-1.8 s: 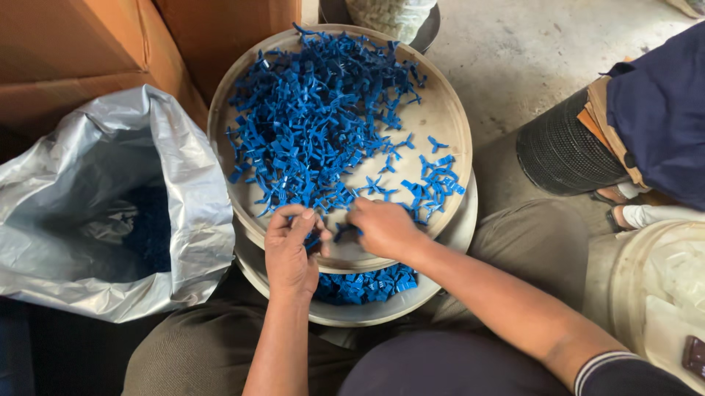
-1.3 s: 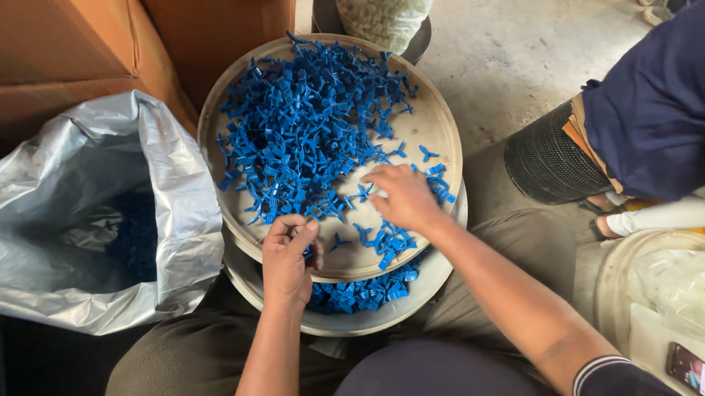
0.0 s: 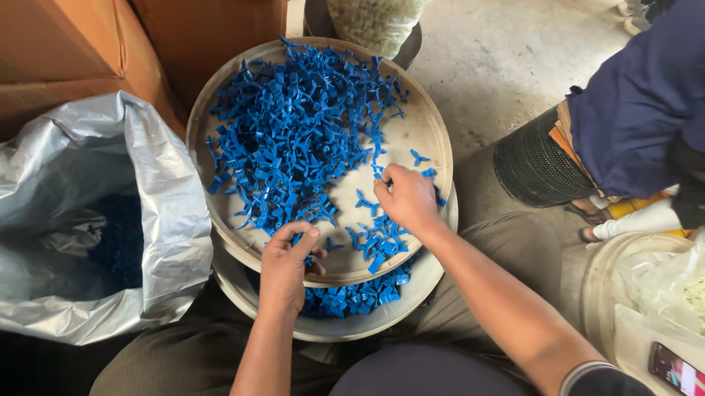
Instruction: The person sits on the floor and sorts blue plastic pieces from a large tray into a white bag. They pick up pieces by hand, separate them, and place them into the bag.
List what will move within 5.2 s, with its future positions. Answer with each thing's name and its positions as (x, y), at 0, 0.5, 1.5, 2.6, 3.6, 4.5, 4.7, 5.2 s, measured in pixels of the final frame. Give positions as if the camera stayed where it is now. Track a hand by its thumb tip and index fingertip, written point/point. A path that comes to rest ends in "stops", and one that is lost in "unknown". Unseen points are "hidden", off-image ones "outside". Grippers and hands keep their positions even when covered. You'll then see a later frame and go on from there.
handful of blue plastic pieces: (308, 262) (305, 259) (297, 253) hidden hidden (315, 241) (308, 244) (289, 252)
small pile of blue plastic pieces: (386, 235) (386, 235) (401, 217) (411, 200) stops
left hand: (315, 232)/(315, 231) (331, 243)/(320, 247) (295, 227)/(294, 226) (340, 247)/(332, 244) (334, 251)/(329, 253) (335, 237)/(332, 248) (321, 232)/(316, 241) (288, 226)/(281, 216)
right hand: (371, 187)/(380, 185) (349, 267)/(351, 259) (354, 229)/(359, 207) (357, 249)/(347, 244) (353, 254)/(350, 247) (338, 244)/(341, 236) (341, 243)/(354, 241) (333, 261)/(319, 228)

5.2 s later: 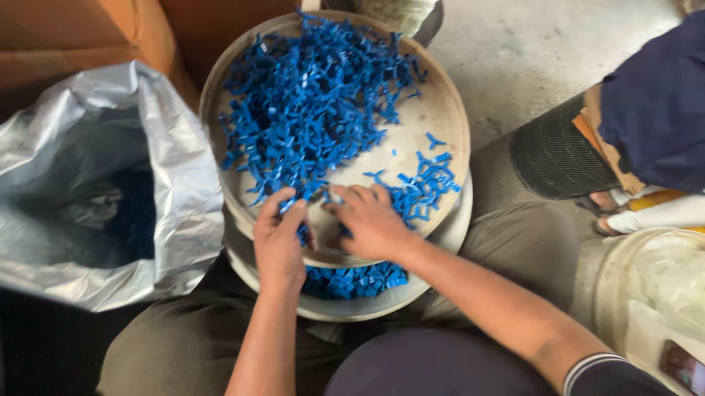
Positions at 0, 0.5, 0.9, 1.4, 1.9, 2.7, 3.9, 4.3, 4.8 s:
handful of blue plastic pieces: (298, 230) (257, 245) (265, 243) (267, 234) (294, 263) (304, 234) (288, 268) (303, 246) (282, 259)
small pile of blue plastic pieces: (424, 187) (419, 174) stops
left hand: (299, 204)/(293, 193) (248, 222)/(244, 212) (248, 214)/(254, 211) (264, 209)/(262, 205) (294, 231)/(295, 234) (320, 219)/(311, 236) (293, 230)/(293, 237) (324, 236)/(318, 252) (277, 231)/(278, 228)
right hand: (342, 242)/(330, 208) (369, 227)/(366, 211) (317, 229)/(301, 201) (354, 240)/(354, 230) (349, 219)/(349, 216) (334, 232)/(331, 226) (347, 226)/(348, 217) (340, 249)/(344, 243) (357, 219)/(357, 211)

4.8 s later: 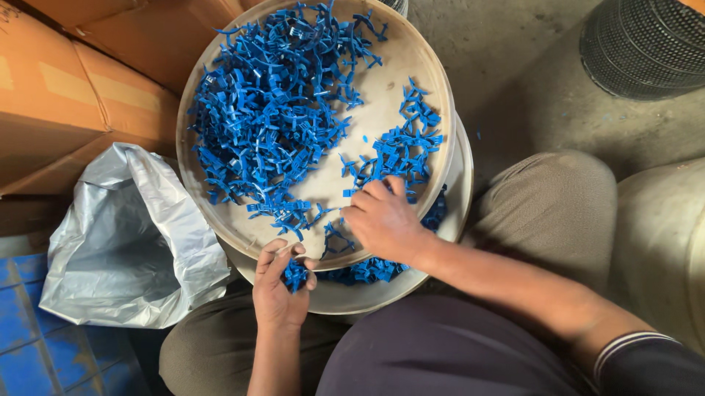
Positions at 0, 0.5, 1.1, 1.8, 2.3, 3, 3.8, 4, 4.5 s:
handful of blue plastic pieces: (294, 274) (323, 274) (304, 268) (318, 264) (344, 278) (300, 260) (337, 253) (332, 252) (125, 279)
left hand: (284, 251)/(285, 248) (322, 248)/(321, 252) (294, 241)/(299, 248) (340, 251)/(335, 252) (340, 244)/(346, 252) (269, 246)/(292, 238) (353, 240)/(355, 255) (346, 235)/(349, 251) (94, 260)/(89, 260)
right hand: (353, 222)/(351, 214) (351, 231)/(355, 226) (364, 220)/(364, 209) (338, 231)/(343, 225) (342, 218)/(348, 222) (359, 254)/(357, 251) (356, 242)/(364, 242) (349, 246)/(356, 239) (382, 221)/(385, 211)

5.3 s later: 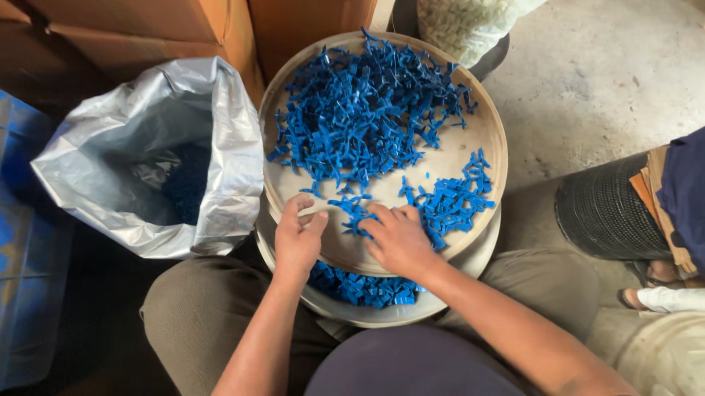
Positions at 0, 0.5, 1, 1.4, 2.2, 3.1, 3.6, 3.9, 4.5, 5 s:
handful of blue plastic pieces: hidden hidden (345, 225) (346, 237) (360, 242) hidden hidden (337, 229) (366, 236) hidden
left hand: (324, 214)/(311, 198) (356, 226)/(358, 233) (358, 228)/(351, 223) (368, 244)/(374, 236) (376, 245)/(377, 248) (390, 265)/(391, 272) (347, 219)/(354, 222) (354, 224)/(351, 224) (380, 246)/(366, 251) (361, 222)/(364, 239)
right hand: (365, 245)/(360, 225) (388, 249)/(377, 239) (375, 261)/(377, 253) (388, 238)/(381, 231) (382, 254)/(385, 245) (385, 257)/(388, 240) (416, 228)/(414, 215) (399, 220)/(385, 206) (379, 241)/(370, 220) (393, 226)/(384, 226)

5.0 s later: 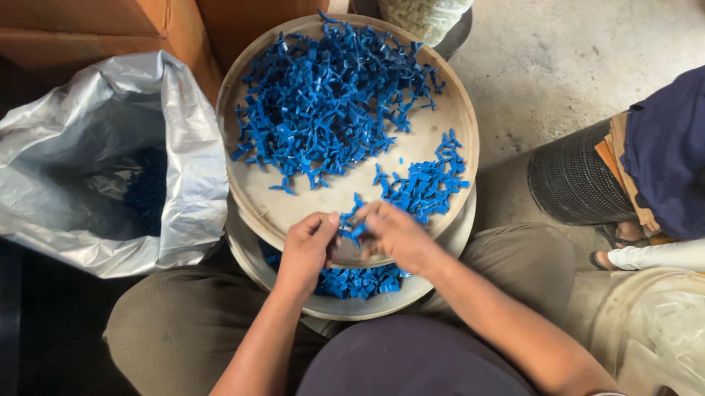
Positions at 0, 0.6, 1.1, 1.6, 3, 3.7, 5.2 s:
handful of blue plastic pieces: hidden hidden hidden (312, 238) (340, 243) (324, 237) (338, 228)
left hand: (335, 217)/(340, 234) (318, 207)/(322, 229) (311, 208)/(308, 200) (315, 215)/(312, 226) (339, 217)/(346, 237) (316, 218)/(333, 232) (346, 226)/(343, 234)
right hand: (369, 219)/(359, 219) (377, 235)/(380, 231) (389, 227)/(395, 223) (369, 223)/(359, 212) (364, 198)/(355, 202) (355, 223)/(352, 214) (349, 240)/(354, 234)

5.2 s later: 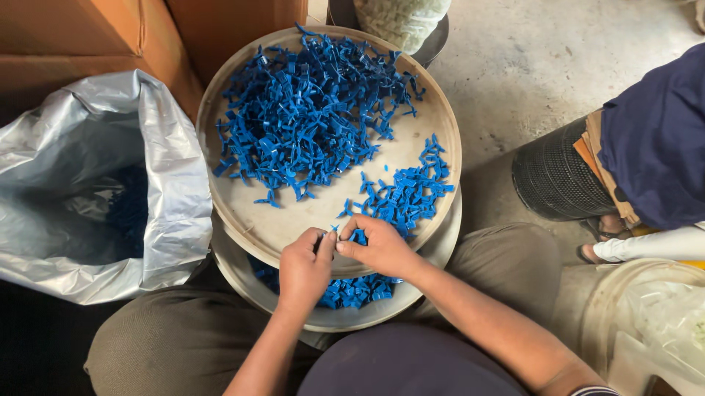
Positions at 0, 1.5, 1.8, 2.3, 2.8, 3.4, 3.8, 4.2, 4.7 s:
handful of blue plastic pieces: (325, 239) (287, 246) (289, 246) (291, 247) (292, 250) (298, 250) stops
small pile of blue plastic pieces: (404, 196) (364, 220) (369, 227) (360, 235) (381, 210) (371, 228) (361, 235) (339, 250) (325, 255)
left hand: (333, 236)/(331, 245) (287, 220)/(288, 214) (289, 220)/(291, 216) (292, 222)/(295, 217) (295, 226)/(293, 219) (301, 222)/(296, 222) (296, 218)/(292, 220) (294, 220)/(289, 218) (300, 221)/(296, 220)
right hand: (336, 251)/(342, 244) (350, 255)/(352, 223) (354, 253)/(351, 231) (364, 273)/(362, 249) (360, 289)/(347, 268) (376, 251)/(378, 208) (372, 249)/(370, 218) (376, 259)/(368, 241) (378, 305)/(369, 291)

